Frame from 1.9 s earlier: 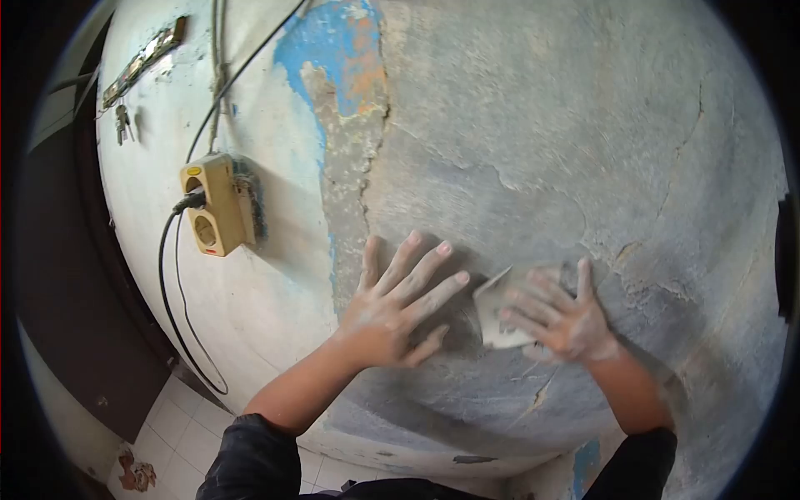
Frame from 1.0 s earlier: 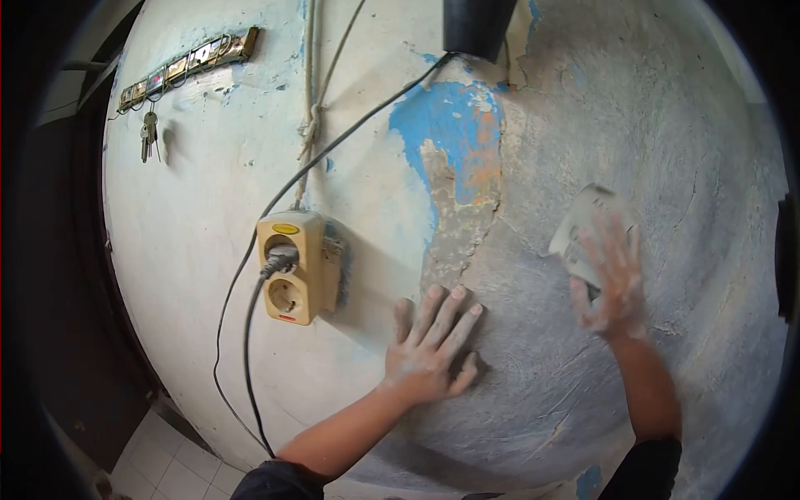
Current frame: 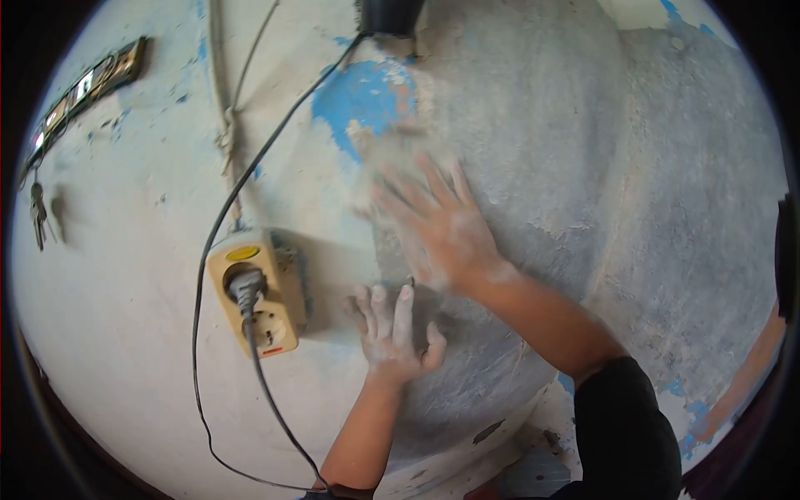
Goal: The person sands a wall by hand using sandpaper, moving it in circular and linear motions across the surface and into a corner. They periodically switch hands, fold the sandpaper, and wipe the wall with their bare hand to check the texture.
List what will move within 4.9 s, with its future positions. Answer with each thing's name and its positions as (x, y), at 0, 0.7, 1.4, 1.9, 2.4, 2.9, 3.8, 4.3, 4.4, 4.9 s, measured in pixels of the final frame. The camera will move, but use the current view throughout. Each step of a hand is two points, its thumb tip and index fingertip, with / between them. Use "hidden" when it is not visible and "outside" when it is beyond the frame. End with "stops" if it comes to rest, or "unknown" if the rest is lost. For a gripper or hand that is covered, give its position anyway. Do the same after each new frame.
folded sandpaper sheet: (400, 175) (482, 193) (540, 227) (544, 278) (567, 314) (516, 370) (520, 400) (527, 401) (538, 393) (533, 397)
left hand: (429, 327)/(405, 287) (426, 325)/(411, 280) (479, 311)/(467, 282) (516, 324)/(511, 300) (533, 372)/(539, 351) (490, 437)/(493, 425) (501, 435)/(501, 435) (503, 432)/(502, 434) (502, 433)/(500, 436) (497, 435)/(494, 436)
right hand: (408, 246)/(374, 197) (470, 242)/(462, 201) (524, 263)/(526, 233) (536, 305)/(535, 282) (548, 320)/(559, 306) (493, 388)/(514, 367) (506, 409)/(518, 399) (521, 401)/(526, 400) (527, 394)/(534, 391) (525, 395)/(529, 398)

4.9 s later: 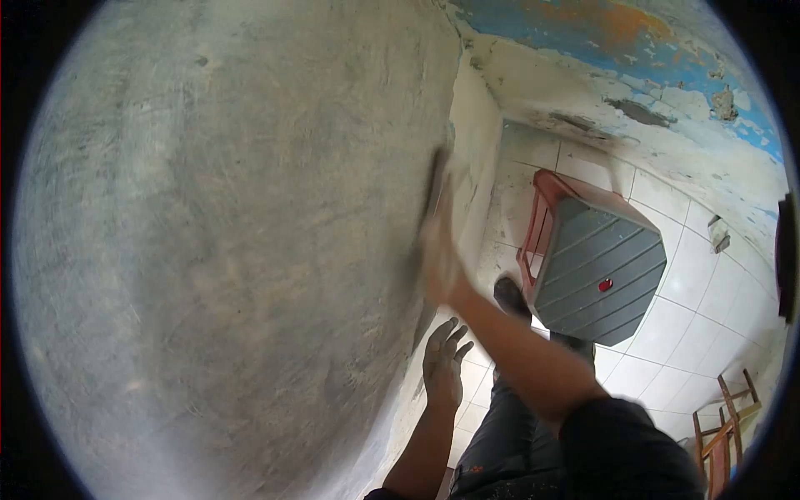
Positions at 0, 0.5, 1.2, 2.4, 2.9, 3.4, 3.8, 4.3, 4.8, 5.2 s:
folded sandpaper sheet: (449, 177) (470, 145) (475, 141) (445, 182) (443, 114) hidden hidden hidden hidden hidden
left hand: (449, 340)/(450, 321) (443, 338)/(442, 313) (449, 343)/(442, 314) (469, 355)/(480, 338) (452, 363)/(470, 342) outside unknown
right hand: (415, 227)/(447, 175) (411, 254)/(443, 197) (446, 141)/(463, 136) (408, 239)/(430, 167) (392, 142)/(422, 97) unknown

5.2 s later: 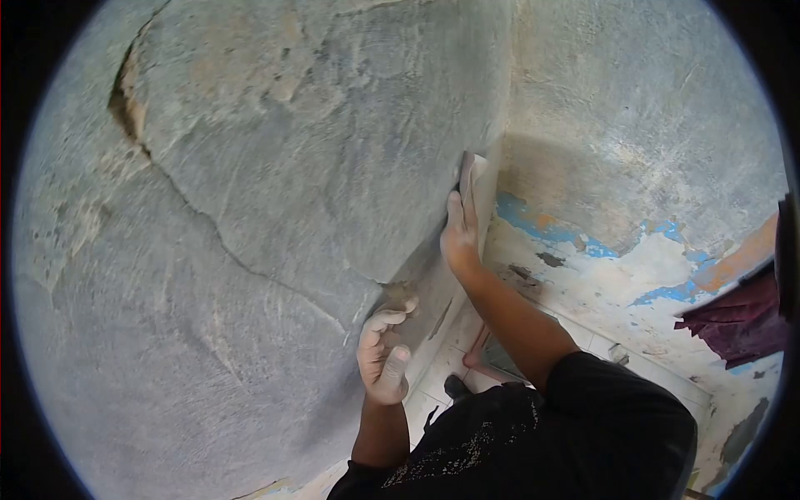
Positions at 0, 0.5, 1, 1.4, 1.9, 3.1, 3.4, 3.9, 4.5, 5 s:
folded sandpaper sheet: (475, 179) (544, 257) (612, 296) (639, 297) (675, 282) (689, 244) (694, 238) (676, 240) (675, 231) (665, 238)
left hand: (407, 357)/(405, 320) (541, 286)/(520, 250) (627, 313)/(602, 292) (630, 315)/(628, 303) (682, 307)/(679, 282) (703, 254)/(686, 238) (704, 256)/(690, 238) (696, 253)/(690, 256) (672, 261)/(672, 262) (669, 255)/(668, 262)
right hand: (443, 204)/(454, 168) (560, 266)/(541, 278) (632, 308)/(617, 294) (647, 314)/(653, 286) (679, 286)/(679, 283) (733, 269)/(723, 263) (730, 272)/(721, 267) (721, 264)/(711, 260) (718, 273)/(709, 271) (719, 270)/(711, 268)

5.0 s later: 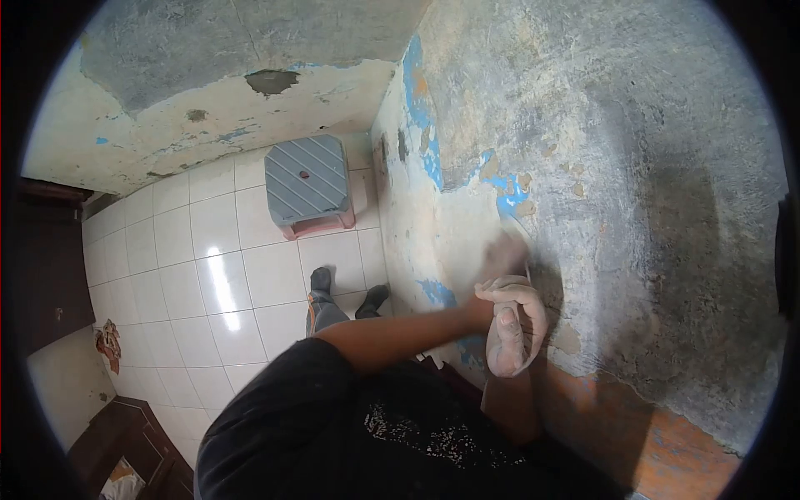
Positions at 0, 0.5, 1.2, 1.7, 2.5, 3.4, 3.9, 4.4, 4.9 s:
folded sandpaper sheet: (511, 250) (492, 228) (525, 260) (528, 275) (532, 288) (518, 271) (482, 228) (502, 248) (704, 315)
left hand: (495, 270)/(485, 274) (512, 267)/(520, 235) (513, 280)/(506, 252) (472, 285)/(470, 292) (460, 282)/(457, 270) (495, 251)/(492, 227) (495, 263)/(490, 241) (490, 260)/(494, 249) (659, 343)/(696, 327)
right hand: (504, 313)/(495, 289) (490, 318)/(481, 297) (530, 316)/(520, 302) (504, 322)/(495, 306) (473, 316)/(465, 299) (475, 320)/(468, 303) (475, 315)/(468, 298) (468, 304)/(465, 289) unknown

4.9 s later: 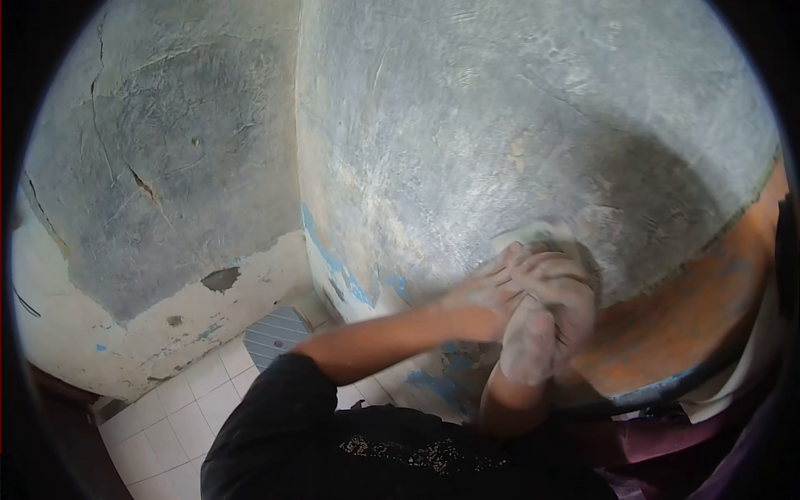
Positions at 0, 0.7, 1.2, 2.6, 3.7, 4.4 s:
folded sandpaper sheet: (535, 247) (607, 170) (638, 264) (571, 239) (595, 43) (608, 31)
left hand: (512, 293)/(537, 260) (587, 259)/(616, 238) (583, 248)/(625, 281) (522, 208)/(604, 220) (456, 265)/(446, 204) (472, 258)/(457, 191)
right hand: (533, 329)/(529, 290) (610, 464)/(609, 425) (593, 465)/(589, 416) (562, 438)/(555, 393) (597, 109)/(557, 41) (609, 129)/(578, 55)

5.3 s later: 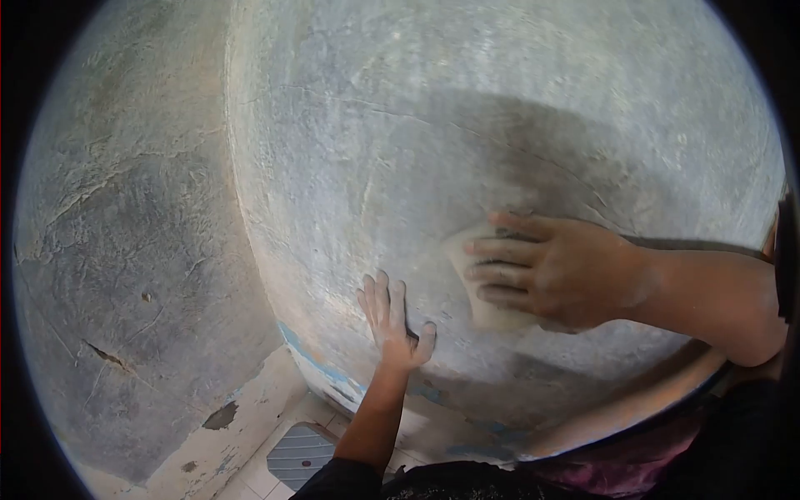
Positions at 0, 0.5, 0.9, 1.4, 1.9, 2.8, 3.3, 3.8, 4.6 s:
folded sandpaper sheet: (495, 275) (402, 160) (432, 190) (458, 347) (494, 341) (519, 371) (494, 354) (429, 346) (350, 266)
left hand: (432, 322)/(395, 281) (403, 320)/(370, 280) (398, 328)/(370, 294) (387, 336)/(350, 314) (412, 348)/(366, 317) (528, 417)/(492, 358) (535, 374)/(499, 338) (465, 352)/(430, 323) (383, 288)/(346, 255)
right hand: (514, 293)/(490, 264) (423, 239)/(388, 204) (447, 280)/(412, 230) (482, 364)/(449, 326) (501, 380)/(476, 344) (520, 434)/(514, 409) (574, 459)/(570, 453) (550, 445)/(546, 438) (399, 401)/(390, 389)

